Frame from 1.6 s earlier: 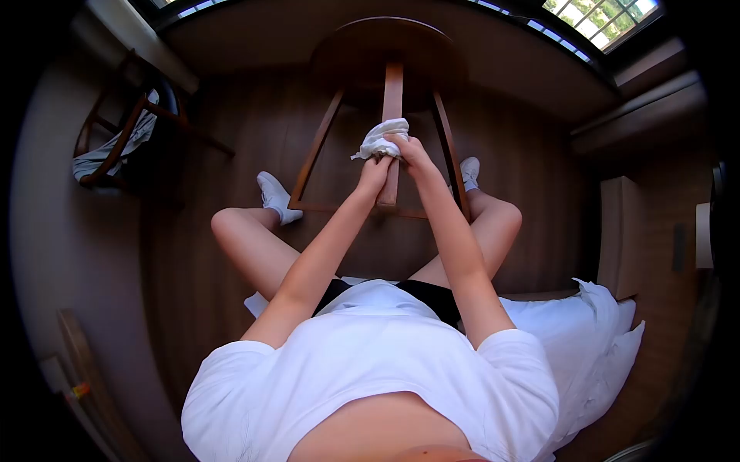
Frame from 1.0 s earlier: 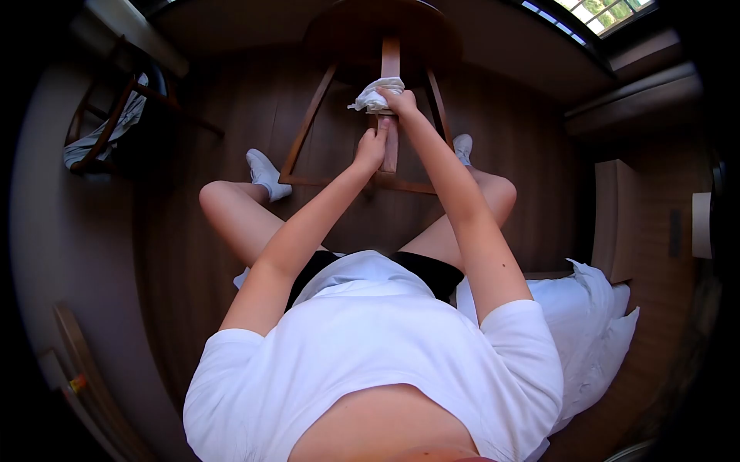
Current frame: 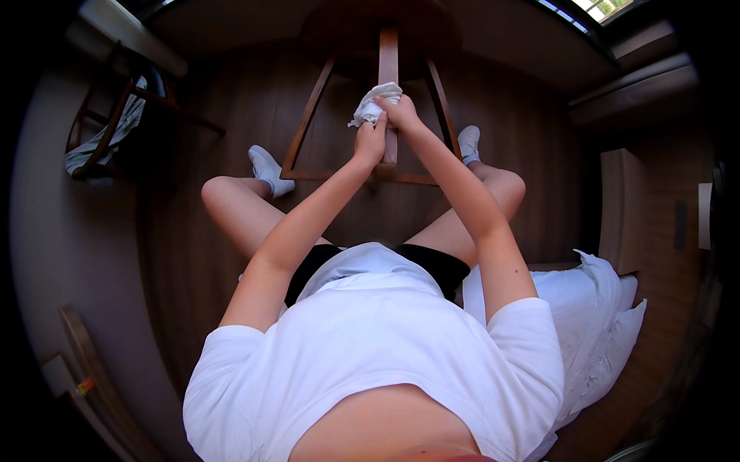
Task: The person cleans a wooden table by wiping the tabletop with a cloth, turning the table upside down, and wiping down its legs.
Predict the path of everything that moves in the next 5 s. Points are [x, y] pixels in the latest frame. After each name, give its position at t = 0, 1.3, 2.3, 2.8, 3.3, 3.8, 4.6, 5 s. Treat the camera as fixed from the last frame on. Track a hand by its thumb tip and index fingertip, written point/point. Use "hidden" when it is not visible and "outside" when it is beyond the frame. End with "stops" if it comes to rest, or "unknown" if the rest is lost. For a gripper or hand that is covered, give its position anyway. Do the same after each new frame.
white cloth: [376, 102] [379, 103] [390, 108] [395, 106] [399, 105] [389, 90] [396, 89] [388, 101]
left hand: [383, 112]/[381, 121] [390, 118]/[362, 115] [393, 122]/[374, 102] [396, 123]/[376, 111] [399, 126]/[386, 101] [399, 128]/[376, 98] [408, 137]/[390, 99] [396, 134]/[372, 98]
right hand: [374, 99]/[378, 99] [382, 101]/[381, 108] [387, 110]/[376, 114] [390, 112]/[389, 110] [391, 113]/[390, 116] [382, 94]/[384, 96] [390, 93]/[391, 95] [381, 106]/[381, 108]

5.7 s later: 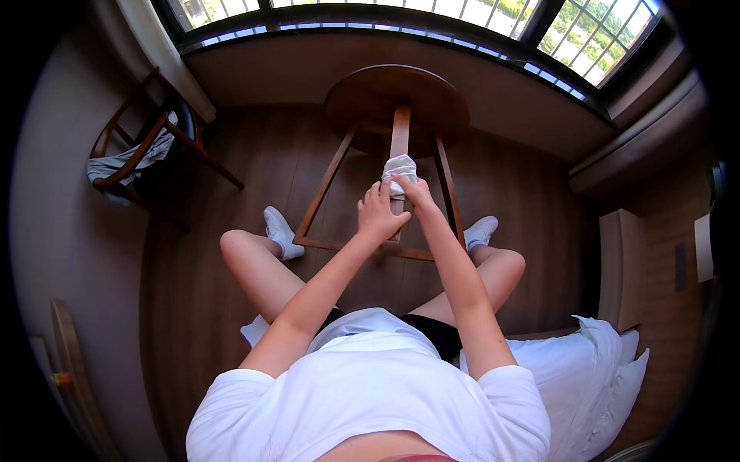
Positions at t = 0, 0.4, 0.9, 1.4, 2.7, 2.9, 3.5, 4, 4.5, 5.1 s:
white cloth: [399, 170] [404, 188] [404, 172] [402, 187] [406, 185] [407, 186] [420, 190] [416, 194] [430, 198] [432, 205]
left hand: [404, 213]/[387, 179] [407, 213]/[390, 181] [409, 213]/[394, 179] [408, 214]/[390, 181] [406, 207]/[395, 184] [355, 204]/[352, 195] [316, 227]/[305, 217] [318, 228]/[305, 215] [326, 226]/[318, 223] [312, 218]/[299, 208]
right hand: [393, 176]/[395, 176] [396, 196]/[396, 195] [397, 178]/[400, 178] [394, 195]/[395, 195] [403, 188]/[404, 188] [404, 188]/[405, 186] [417, 190]/[418, 191] [406, 204]/[427, 181] [427, 204]/[440, 185] [428, 210]/[435, 193]

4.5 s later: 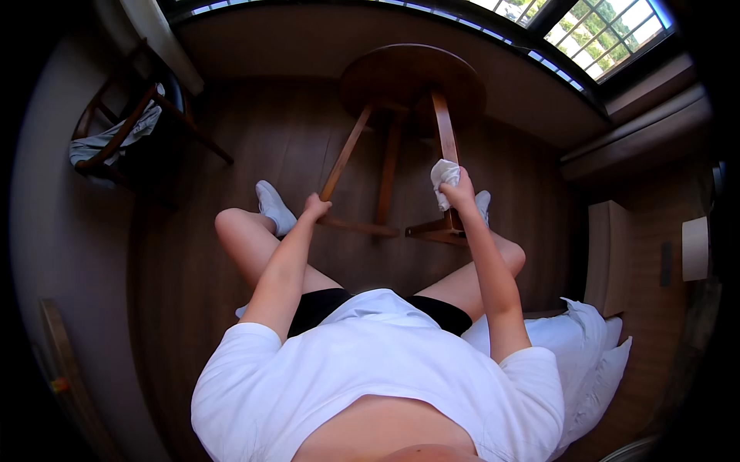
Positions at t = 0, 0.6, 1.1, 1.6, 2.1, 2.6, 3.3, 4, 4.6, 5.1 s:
white cloth: [444, 179] [443, 185] [446, 183] [442, 192] [441, 188] [441, 192] [436, 180] [434, 207] [435, 181] [379, 195]
left hand: [330, 203]/[321, 199] [317, 195]/[302, 184] [324, 203]/[308, 191] stops
right hand: [441, 185]/[453, 167] [440, 190]/[447, 174] [443, 188]/[455, 177] [437, 194]/[449, 186] [443, 196]/[452, 184] [447, 199]/[449, 189] [437, 183]/[452, 168] [440, 215]/[450, 189] [438, 186]/[439, 173] [385, 191]/[384, 178]

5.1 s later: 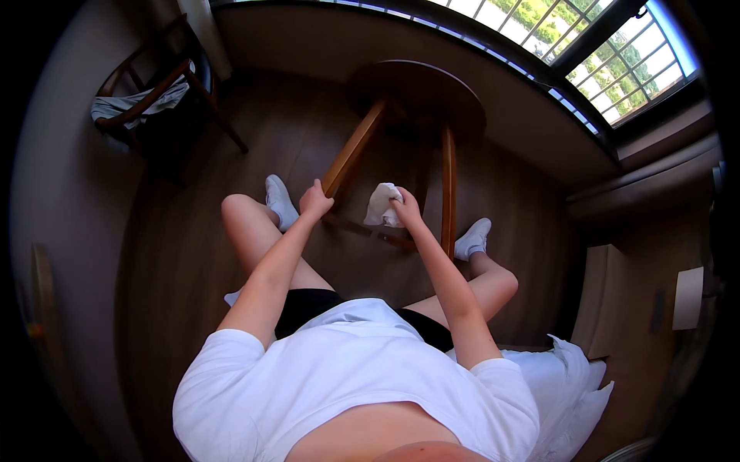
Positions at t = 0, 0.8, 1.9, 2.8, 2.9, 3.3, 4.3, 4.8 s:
white cloth: [383, 204] [423, 194] [442, 212] [332, 198] [332, 198] [334, 193] [346, 158] [346, 171]
left hand: [329, 198]/[319, 187] [332, 199]/[318, 186] [332, 198]/[319, 186] [330, 183]/[321, 184] stops
right hand: [390, 201]/[391, 189] [432, 193]/[436, 187] [441, 221]/[457, 210] [327, 201]/[329, 188] [328, 201]/[329, 187] [327, 200]/[334, 185] [342, 163]/[359, 147] [339, 169]/[343, 172]

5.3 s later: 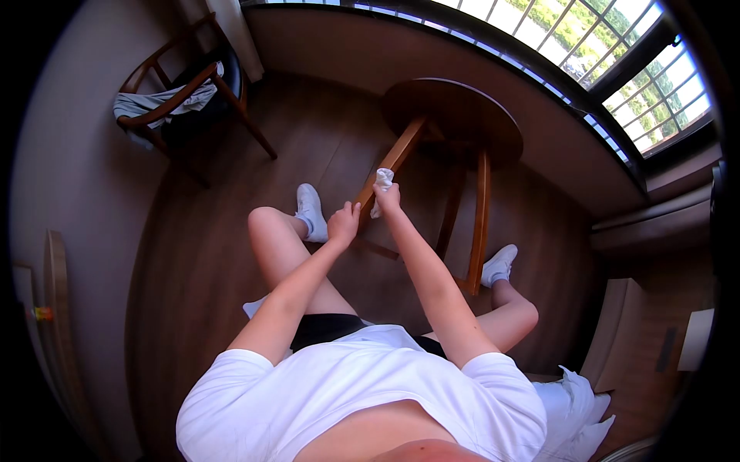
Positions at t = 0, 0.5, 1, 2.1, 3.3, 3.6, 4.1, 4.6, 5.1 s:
white cloth: [383, 181] [374, 190] [379, 189] [439, 86] [390, 1] [359, 4] [218, 24] [226, 24] [230, 44]
round wooden table: [442, 151] [438, 154] [447, 148] [457, 133] stops
left hand: [358, 204]/[350, 212] [358, 207]/[351, 214] [364, 193]/[360, 198] [433, 84]/[443, 96] outside outside [173, 18]/[176, 17] [205, 25]/[209, 25] [223, 51]/[224, 52]
right hand: [372, 184]/[387, 186] [360, 197]/[377, 196] [368, 195]/[381, 195] [445, 70]/[438, 79] outside outside outside/[226, 15] [246, 3]/[234, 14] [239, 27]/[233, 40]

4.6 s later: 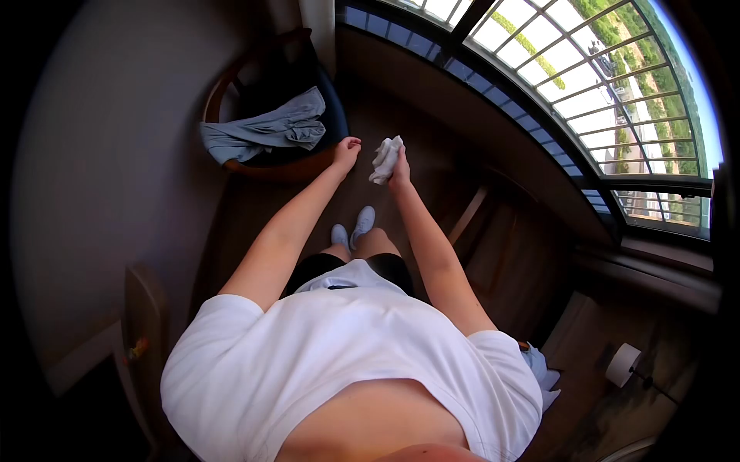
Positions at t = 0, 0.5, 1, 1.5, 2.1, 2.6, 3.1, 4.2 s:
white cloth: [385, 159] [366, 144] [355, 155] [337, 196] [314, 221] [325, 207] [390, 186] [469, 169]
left hand: [360, 145]/[360, 141] [352, 137]/[348, 131] [351, 140]/[350, 141] [334, 185]/[334, 184] [310, 214]/[310, 213] [321, 201]/[323, 202] [388, 179]/[390, 181] [473, 157]/[474, 161]
right hand: [402, 145]/[387, 144] [374, 129]/[365, 136] [359, 142]/[354, 146] [342, 183]/[340, 187] [317, 210]/[318, 213] [328, 197]/[330, 202] [396, 178]/[396, 184] [479, 163]/[472, 167]

